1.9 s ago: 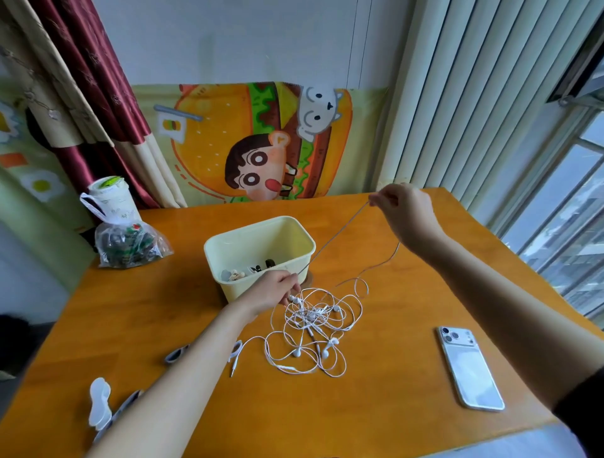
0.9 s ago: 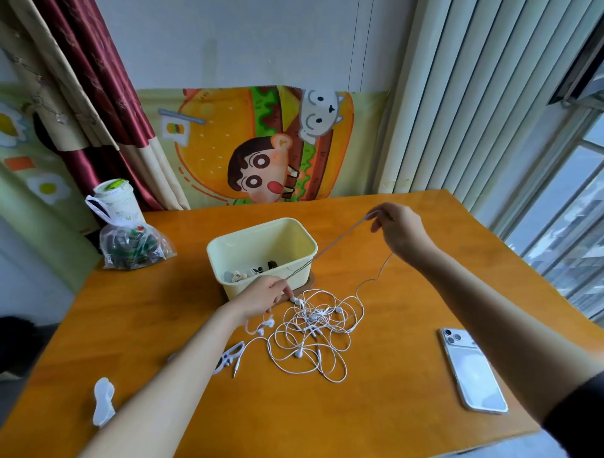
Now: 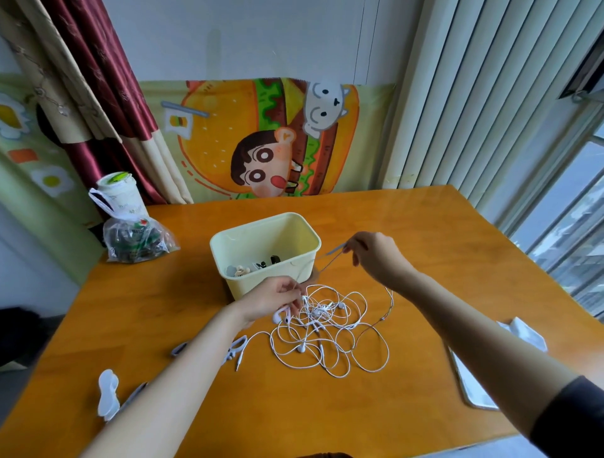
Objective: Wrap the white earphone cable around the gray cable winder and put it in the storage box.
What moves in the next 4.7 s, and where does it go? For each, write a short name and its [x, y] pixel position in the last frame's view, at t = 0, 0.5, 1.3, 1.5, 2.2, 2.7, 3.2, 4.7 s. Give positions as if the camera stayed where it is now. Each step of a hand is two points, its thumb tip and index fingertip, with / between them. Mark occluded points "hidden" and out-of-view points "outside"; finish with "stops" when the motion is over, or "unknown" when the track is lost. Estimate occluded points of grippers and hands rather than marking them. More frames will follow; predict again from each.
white wired earphones: [332, 262] [328, 273] [338, 271] [328, 274] [313, 284] [313, 287] [312, 290] [328, 297]
left hand: [301, 291]/[306, 295] [287, 313]/[286, 313] [293, 297]/[296, 300] [303, 288]/[304, 288] [308, 279]/[308, 278] [312, 289]/[314, 281] [304, 297]/[306, 279] [282, 302]/[278, 289]
right hand: [350, 237]/[344, 249] [341, 253]/[338, 265] [363, 254]/[357, 267] [342, 268]/[342, 282] [313, 289]/[314, 295] [317, 282]/[320, 302] [313, 285]/[317, 300] [324, 294]/[320, 289]

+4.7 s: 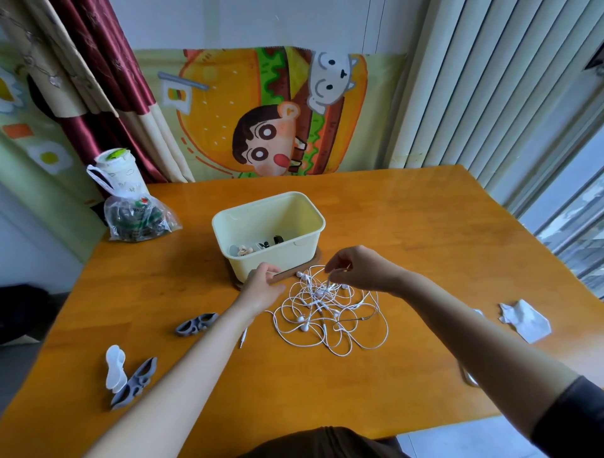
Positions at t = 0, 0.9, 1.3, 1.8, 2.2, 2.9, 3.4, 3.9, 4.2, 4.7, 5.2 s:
white wired earphones: [332, 278] [358, 272] [311, 288] [305, 297] [301, 304] [297, 288] [296, 281] stops
gray cable winder: hidden hidden hidden hidden [238, 331] [289, 284] [294, 273] [294, 270] [296, 275] [300, 273] [300, 271]
left hand: [285, 282]/[281, 269] [290, 289]/[294, 292] [310, 288]/[311, 288] [267, 305]/[266, 301] [232, 339]/[231, 328] [289, 282]/[297, 293] [293, 275]/[299, 280] [295, 275]/[300, 277] [300, 277]/[301, 285] [295, 274]/[303, 285] [295, 269]/[302, 275]
right hand: [328, 275]/[324, 270] [381, 260]/[371, 260] [307, 294]/[306, 279] [305, 293]/[305, 301] [302, 304]/[303, 310] [294, 278]/[297, 289] [300, 276]/[302, 286] [298, 270]/[299, 283] [301, 272]/[302, 283] [301, 270]/[306, 277] [291, 270]/[302, 276]

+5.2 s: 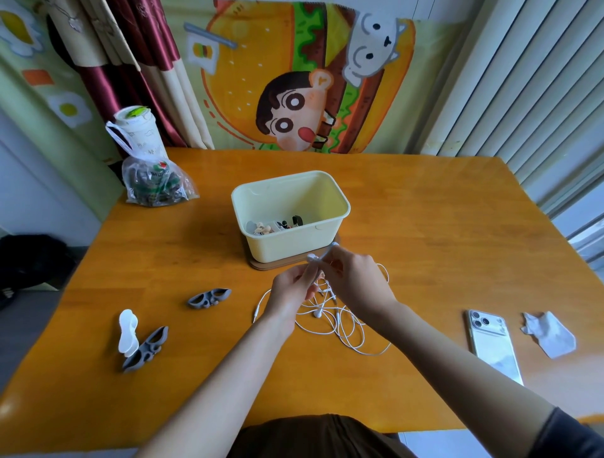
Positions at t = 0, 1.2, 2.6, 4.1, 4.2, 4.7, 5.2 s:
white wired earphones: [319, 267] [318, 263] [313, 259] [330, 263] [330, 262] [338, 255] [319, 258]
gray cable winder: [323, 260] [320, 255] [321, 252] [321, 266] [321, 266] [331, 253] [309, 235]
left hand: [317, 257]/[323, 263] [315, 249]/[326, 257] [308, 252]/[319, 253] [319, 260]/[324, 260] [322, 261]/[325, 260] [327, 252]/[333, 249] [304, 233]/[310, 227]
right hand: [314, 258]/[325, 266] [321, 257]/[321, 263] [319, 256]/[323, 268] [335, 254]/[337, 253] [335, 253]/[339, 248] [343, 239]/[343, 245] [323, 258]/[319, 270]

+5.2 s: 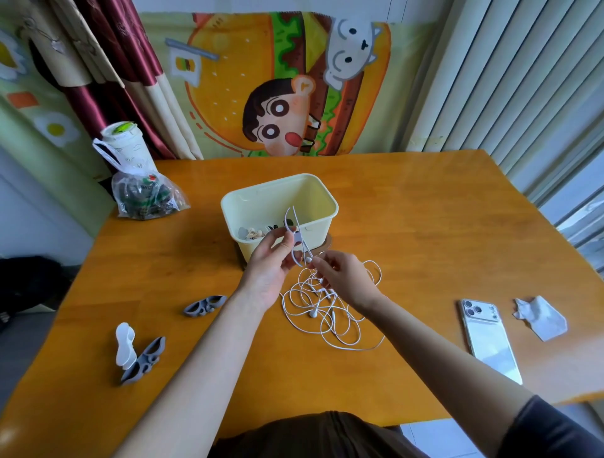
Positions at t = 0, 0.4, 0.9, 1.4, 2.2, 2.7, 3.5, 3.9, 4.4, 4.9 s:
white wired earphones: [308, 258] [312, 259] [307, 258] [304, 252] [325, 255] [328, 253] [306, 249] [322, 254] [326, 253] [320, 253]
gray cable winder: [297, 236] [302, 239] [302, 239] [296, 235] [317, 254] [320, 253] [295, 227] [312, 252] [320, 261] [314, 255]
left hand: [292, 234]/[298, 228] [295, 235]/[303, 230] [298, 235]/[303, 234] [290, 229]/[294, 229] [314, 251]/[316, 244] [316, 259]/[325, 243] [290, 225]/[290, 217] [311, 249]/[307, 238] [319, 262]/[328, 248] [310, 255]/[323, 244]
right hand: [312, 258]/[309, 269] [320, 258]/[316, 271] [311, 268]/[305, 279] [308, 264]/[303, 276] [331, 236]/[328, 235] [331, 237]/[337, 254] [316, 253]/[308, 266] [326, 246]/[328, 263] [328, 234]/[337, 239] [324, 241]/[330, 260]

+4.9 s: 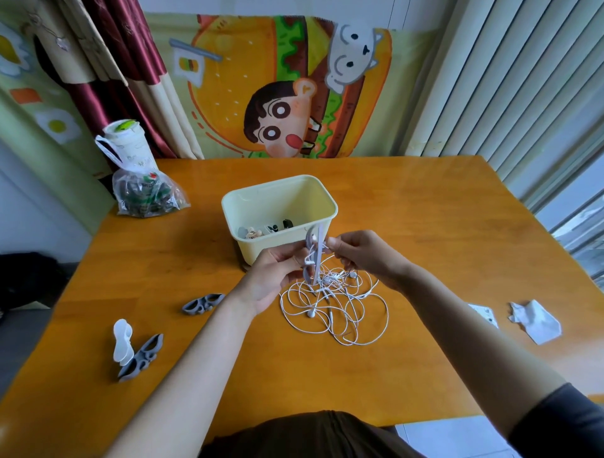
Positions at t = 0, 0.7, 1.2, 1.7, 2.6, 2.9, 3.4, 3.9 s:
white wired earphones: [320, 252] [305, 252] [335, 254] [317, 237] [305, 243] [308, 231] [308, 231] [322, 251]
gray cable winder: [314, 253] [300, 239] [328, 264] [313, 228] [301, 231] [303, 220] [301, 220] [319, 253]
left hand: [310, 254]/[323, 243] [296, 244]/[292, 231] [326, 264]/[331, 247] [312, 229]/[320, 220] [295, 229]/[292, 221] [295, 221]/[300, 211] [298, 219]/[298, 205] [316, 252]/[318, 234]
right hand: [323, 240]/[329, 259] [313, 256]/[308, 273] [342, 229]/[340, 242] [328, 240]/[331, 259] [316, 255]/[307, 270] [321, 230]/[325, 263] [319, 251]/[326, 269] [329, 243]/[332, 254]

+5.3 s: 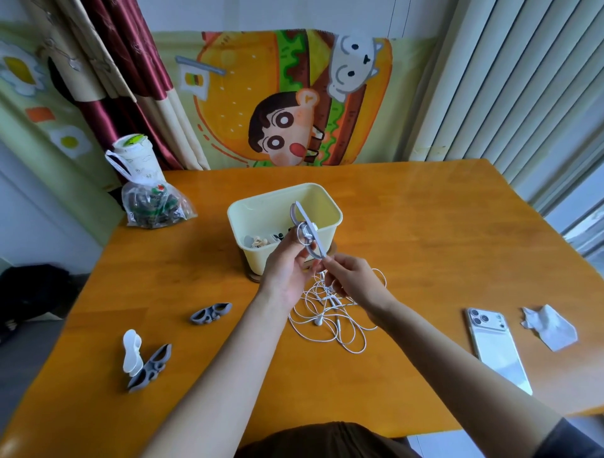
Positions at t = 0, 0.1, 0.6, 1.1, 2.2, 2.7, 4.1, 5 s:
white wired earphones: [309, 236] [307, 238] [321, 259] [334, 262] [322, 237] [314, 238] [329, 248] [318, 258]
gray cable winder: [308, 230] [305, 232] [316, 262] [329, 270] [322, 232] [313, 235] [331, 243] [317, 251]
left hand: [311, 233]/[316, 223] [304, 233]/[303, 221] [311, 262]/[310, 250] [324, 272]/[327, 255] [322, 238]/[332, 225] [313, 235]/[312, 226] [330, 252]/[339, 232] [310, 252]/[311, 240]
right hand: [323, 255]/[315, 273] [321, 258]/[313, 275] [338, 242]/[332, 257] [353, 231]/[347, 243] [330, 259]/[325, 274] [331, 264]/[322, 278] [344, 244]/[343, 260] [326, 269]/[324, 284]

